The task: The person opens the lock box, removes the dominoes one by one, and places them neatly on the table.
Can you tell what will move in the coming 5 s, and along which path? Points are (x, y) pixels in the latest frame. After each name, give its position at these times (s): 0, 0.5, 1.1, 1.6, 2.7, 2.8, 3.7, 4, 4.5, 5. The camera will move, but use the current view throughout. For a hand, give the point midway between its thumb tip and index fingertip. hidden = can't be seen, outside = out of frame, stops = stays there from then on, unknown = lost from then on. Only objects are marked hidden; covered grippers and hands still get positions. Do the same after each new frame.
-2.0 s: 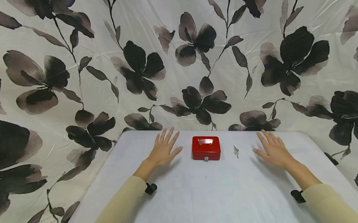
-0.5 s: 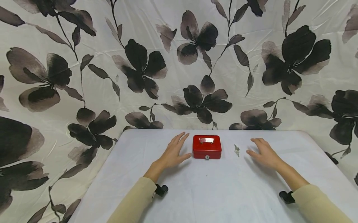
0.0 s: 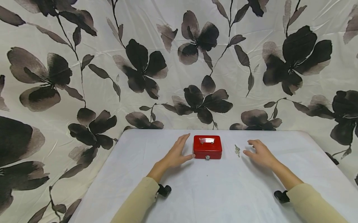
left hand: (188, 144) (188, 144) (189, 145) (190, 146) (194, 144) stops
right hand: (239, 146) (237, 147) (235, 148) (235, 149) (233, 149) stops

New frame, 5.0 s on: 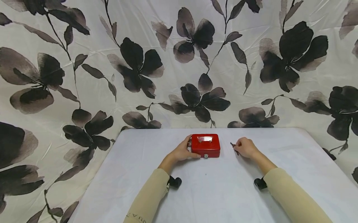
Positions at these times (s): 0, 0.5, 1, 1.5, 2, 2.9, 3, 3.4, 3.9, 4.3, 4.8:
small silver keys on a ring: (234, 147) (234, 147) (235, 147) (234, 147) (232, 150) (225, 152) (225, 152) (222, 153) (218, 155) (215, 155) (213, 156)
right hand: (229, 148) (230, 148) (229, 147) (228, 147) (226, 149) (218, 152) (218, 152) (216, 153) (212, 155) (210, 156) (208, 157)

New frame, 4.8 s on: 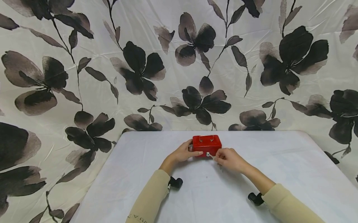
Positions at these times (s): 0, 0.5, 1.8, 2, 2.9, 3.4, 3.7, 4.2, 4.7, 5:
right hand: (210, 159) (208, 160) (203, 159) (202, 159) (202, 163) (202, 160) stops

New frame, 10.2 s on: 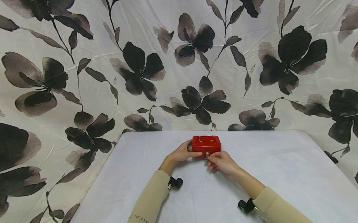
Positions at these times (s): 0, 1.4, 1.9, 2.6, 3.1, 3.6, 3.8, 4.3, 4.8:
small silver keys on a ring: (208, 159) (205, 166) stops
right hand: (202, 158) (212, 157) (214, 148) (212, 148) stops

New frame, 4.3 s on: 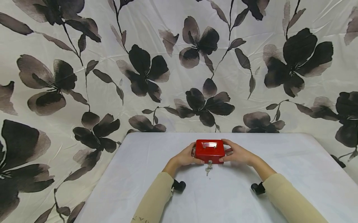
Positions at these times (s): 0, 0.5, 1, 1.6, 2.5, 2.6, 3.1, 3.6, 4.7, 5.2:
right hand: (214, 148) (214, 148) (214, 147) (213, 145) (214, 138) (214, 138) (213, 136) (214, 137) stops

